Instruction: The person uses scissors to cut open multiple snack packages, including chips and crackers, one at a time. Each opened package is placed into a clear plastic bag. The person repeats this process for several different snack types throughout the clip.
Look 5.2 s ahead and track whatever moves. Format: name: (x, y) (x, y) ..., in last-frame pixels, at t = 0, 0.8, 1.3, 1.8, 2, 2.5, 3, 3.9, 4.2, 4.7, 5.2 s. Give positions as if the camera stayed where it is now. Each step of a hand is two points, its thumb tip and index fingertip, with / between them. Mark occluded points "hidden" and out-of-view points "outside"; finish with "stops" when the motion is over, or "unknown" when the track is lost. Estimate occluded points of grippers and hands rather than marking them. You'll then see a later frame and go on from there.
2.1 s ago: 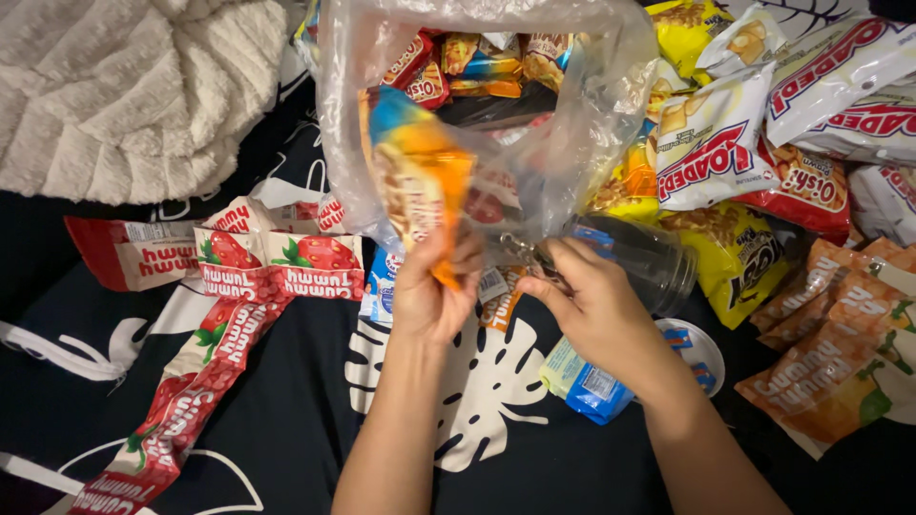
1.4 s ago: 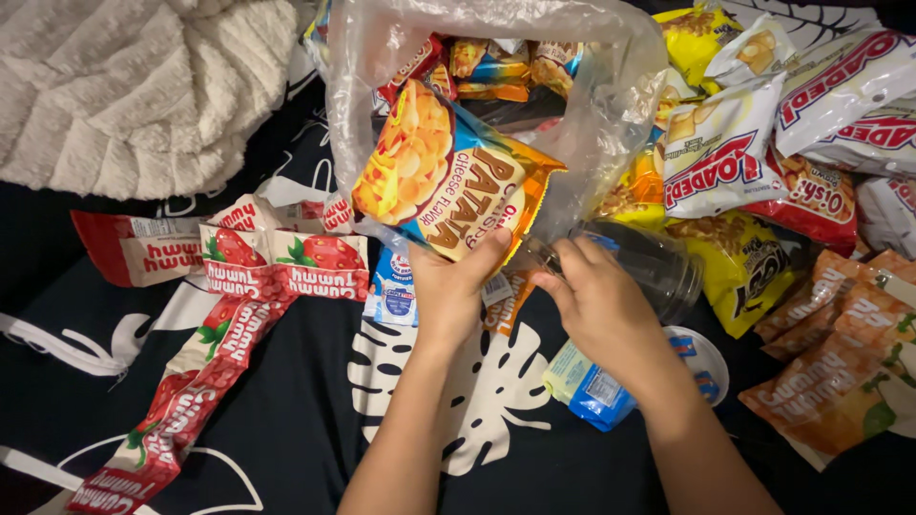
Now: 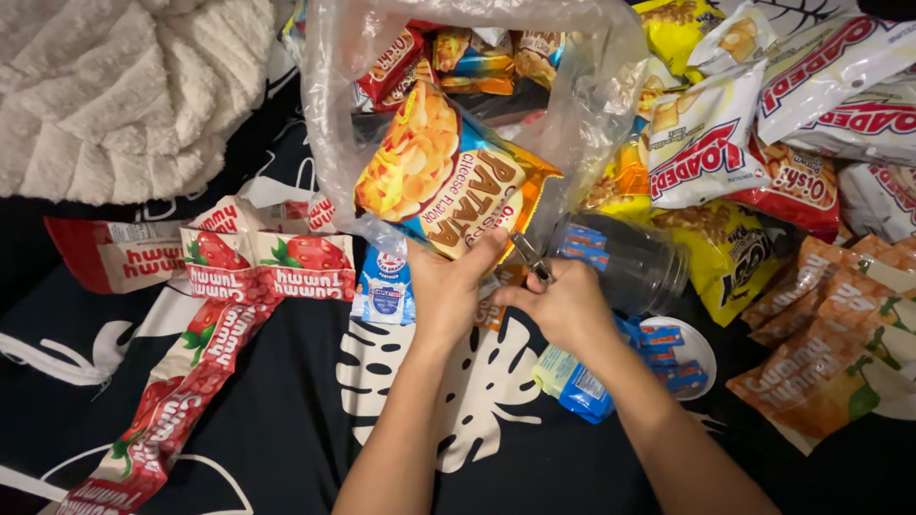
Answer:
metal hole punch: (532, 259) (535, 264) (614, 225) (770, 201) outside outside (611, 119) (533, 97) (533, 103) (560, 231) (612, 221)
orange and blue Crispy Patata packet: (451, 177) (453, 175) (489, 185) (663, 144) outside outside outside hidden hidden hidden hidden
orange and blue Crispy Patata packet: (538, 57) (538, 57) (538, 57) (538, 57) (538, 57) (538, 57) (538, 57) hidden hidden (486, 134) (460, 190)
left hand: (497, 232)/(483, 204) (501, 233)/(492, 210) (521, 239)/(521, 217) (558, 265)/(516, 197) (561, 269)/(521, 201) (566, 253)/(560, 214) (460, 196)/(442, 163) (440, 195)/(422, 166) (440, 197)/(424, 168) (458, 197)/(386, 163) (450, 195)/(407, 157)
right hand: (498, 301)/(538, 298) (526, 282)/(535, 248) (570, 237)/(567, 230) (717, 195)/(716, 180) outside outside (573, 143)/(562, 141) (526, 26)/(525, 15) (526, 20)/(522, 20) (550, 169)/(495, 181) (585, 223)/(570, 220)

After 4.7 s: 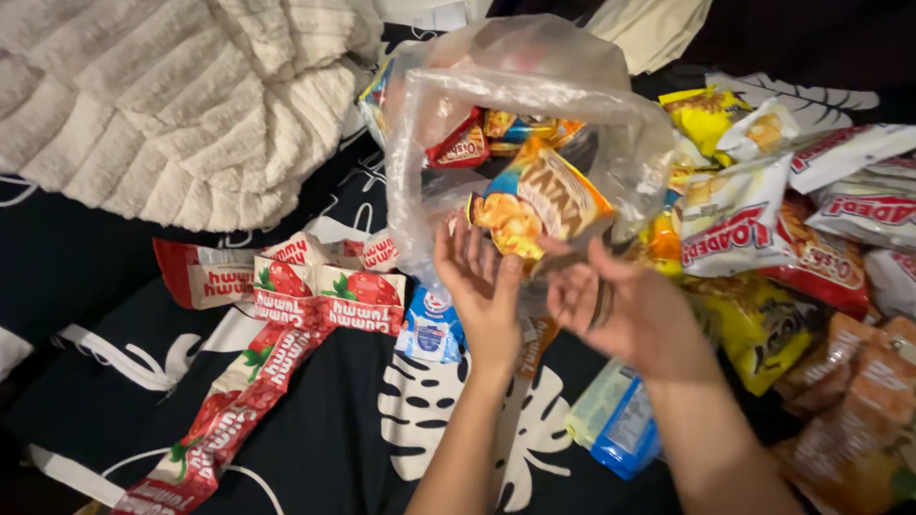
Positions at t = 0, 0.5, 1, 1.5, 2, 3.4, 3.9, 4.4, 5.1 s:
metal hole punch: (604, 293) (655, 288) (701, 280) (714, 279) (723, 279) (695, 286) (638, 301) (599, 301) (586, 295)
orange and blue Crispy Patata packet: (541, 203) (517, 251) (575, 307) (581, 307) (589, 301) (599, 224) (532, 208) (516, 203) (513, 199)
left hand: (512, 257)/(446, 221) (506, 254)/(466, 217) (546, 292)/(535, 251) (489, 254)/(490, 262) (549, 284)/(545, 261) (582, 278)/(586, 269) (555, 276)/(540, 253) (549, 272)/(521, 245) (548, 271)/(519, 244)
right hand: (597, 236)/(543, 243) (628, 288)/(614, 284) (639, 289)/(645, 284) (660, 281)/(665, 279) (663, 278)/(669, 274) (648, 275)/(652, 272) (621, 329)/(628, 289) (584, 321)/(611, 308) (580, 313)/(597, 283)

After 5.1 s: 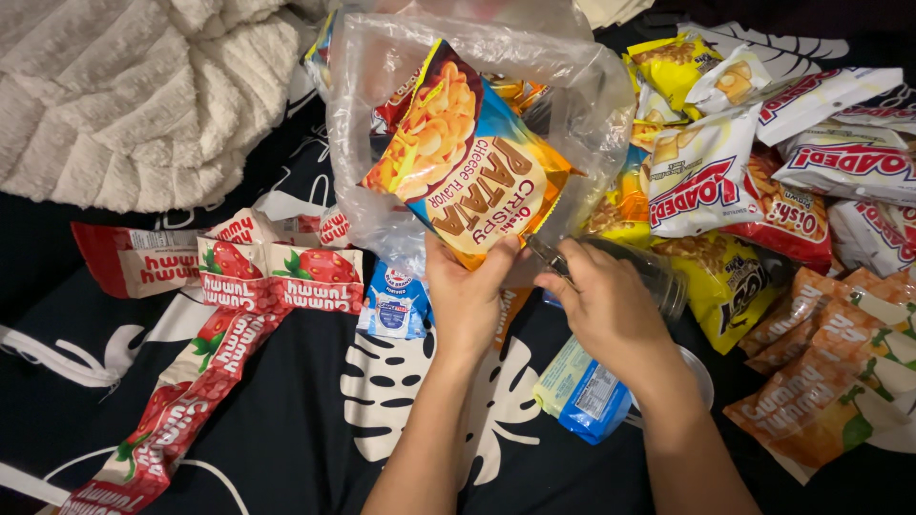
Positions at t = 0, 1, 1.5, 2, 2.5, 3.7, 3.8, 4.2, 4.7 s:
metal hole punch: (550, 257) (549, 269) (567, 271) (723, 221) outside (418, 131) (418, 130) (437, 103) (562, 277)
orange and blue Crispy Patata packet: (467, 157) (473, 157) (481, 160) (597, 191) outside hidden hidden hidden hidden
red Oishi prawn crackers packet: (399, 100) (399, 100) (399, 100) (399, 100) (399, 100) hidden hidden (401, 88) (501, 204)
left hand: (508, 234)/(478, 207) (512, 236)/(478, 203) (524, 238)/(491, 213) (613, 280)/(595, 247) (547, 246)/(523, 205) (412, 233)/(384, 202) (412, 233)/(383, 201) (415, 229)/(391, 199) (438, 225)/(487, 223)
right hand: (543, 277)/(560, 245) (549, 293)/(551, 252) (548, 284)/(554, 274) (671, 242)/(671, 234) outside (412, 80)/(400, 82) (413, 82)/(395, 80) (454, 64)/(444, 57) (550, 282)/(535, 254)

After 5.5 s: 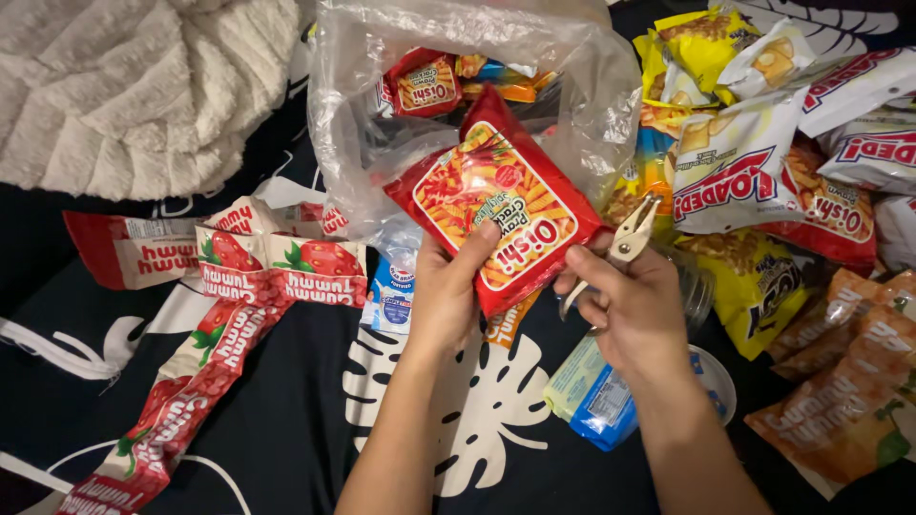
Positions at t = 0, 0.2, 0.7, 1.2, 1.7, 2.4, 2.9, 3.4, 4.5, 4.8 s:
metal hole punch: (625, 243) (631, 246) (641, 243) (633, 240) (572, 272) (544, 264) (537, 265) (546, 274) (595, 261) (622, 241)
red Oishi prawn crackers packet: (497, 203) (504, 207) (517, 196) (506, 187) (456, 171) (443, 167) (443, 164) (456, 162) (466, 166) (470, 167)
left hand: (489, 225)/(482, 200) (481, 222)/(486, 199) (535, 261)/(505, 212) (536, 266)/(514, 226) (503, 238)/(485, 217) (500, 242)/(456, 203) (499, 241)/(458, 206) (511, 245)/(476, 205) (519, 244)/(502, 220) (522, 245)/(514, 225)
right hand: (578, 253)/(591, 247) (585, 256)/(586, 238) (592, 250)/(597, 241) (581, 244)/(589, 246) (548, 300)/(534, 254) (533, 287)/(550, 261) (524, 288)/(530, 268) (502, 309)/(555, 314) (563, 271)/(567, 262) (583, 252)/(577, 246)

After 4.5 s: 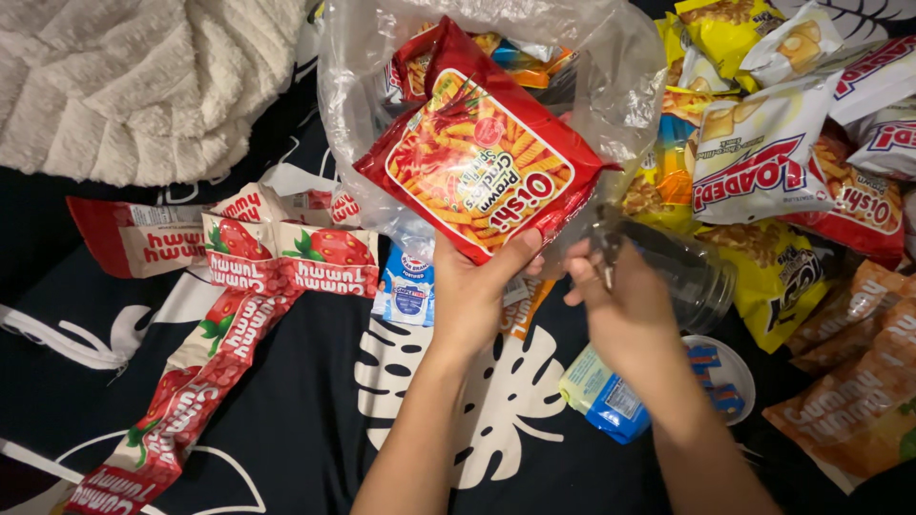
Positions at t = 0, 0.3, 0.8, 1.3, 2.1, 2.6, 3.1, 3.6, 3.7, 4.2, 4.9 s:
metal hole punch: (605, 250) (634, 229) (828, 207) outside hidden hidden hidden (542, 177) (557, 183) (631, 215) (645, 205)
red Oishi prawn crackers packet: (479, 152) (483, 153) (714, 117) outside hidden hidden hidden hidden hidden hidden hidden
white Loaded snack packet: hidden hidden hidden hidden hidden hidden hidden (493, 136) (498, 166) (494, 197) (550, 202)
left hand: (531, 232)/(513, 208) (534, 233)/(525, 213) (561, 254)/(521, 186) (478, 215)/(460, 183) (431, 209)/(423, 189) (432, 213)/(426, 196) (430, 211)/(428, 193) (386, 198)/(452, 180) (381, 202)/(453, 183) (473, 224)/(463, 179) (501, 287)/(503, 181)
right hand: (573, 260)/(577, 252) (595, 240)/(588, 235) (782, 190)/(789, 185) outside (488, 92)/(519, 77) (506, 76)/(528, 55) (504, 62)/(522, 52) (531, 194)/(547, 163) (544, 234)/(558, 188) (587, 210)/(579, 200) (600, 201)/(614, 205)

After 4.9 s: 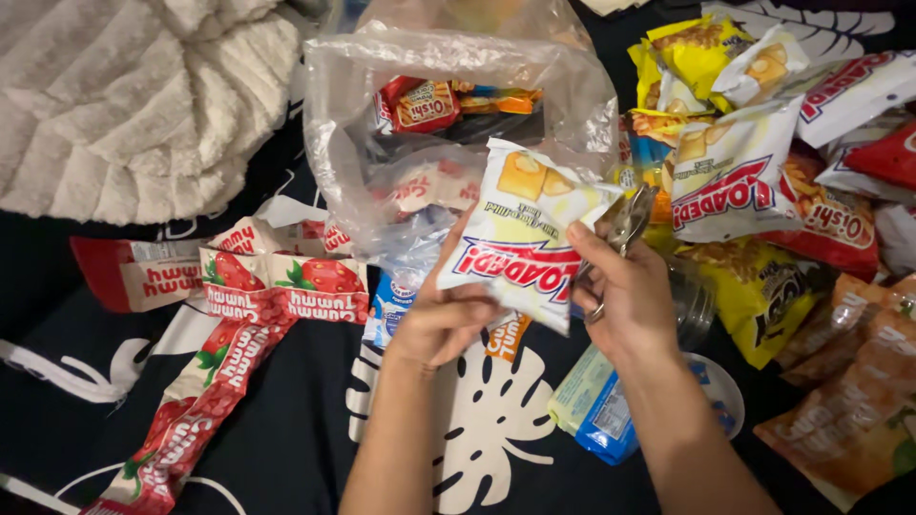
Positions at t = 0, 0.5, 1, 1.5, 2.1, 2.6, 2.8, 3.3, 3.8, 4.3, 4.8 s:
metal hole punch: (625, 232) (637, 213) (616, 223) (560, 268) (527, 263) (509, 265) (509, 265) (510, 267) (508, 268) (515, 275) (510, 278)
white Loaded snack packet: (530, 232) (466, 209) (480, 218) (414, 188) (419, 199) stops
left hand: (481, 320)/(483, 212) (480, 250)/(475, 225) (511, 276)/(501, 239) (420, 257)/(460, 219) (464, 246)/(438, 219) (470, 248)/(438, 224) (471, 249)/(440, 224) (468, 249)/(441, 224) (469, 251)/(438, 223) (470, 254)/(443, 228) (469, 253)/(453, 227)
right hand: (580, 229)/(594, 233) (585, 226)/(591, 231) (562, 250)/(565, 254) (523, 300)/(526, 264) (520, 293)/(526, 226) (504, 292)/(530, 279) (501, 293)/(524, 274) (499, 293)/(524, 266) (502, 294)/(518, 261) (477, 325)/(532, 317) (493, 303)/(502, 269)

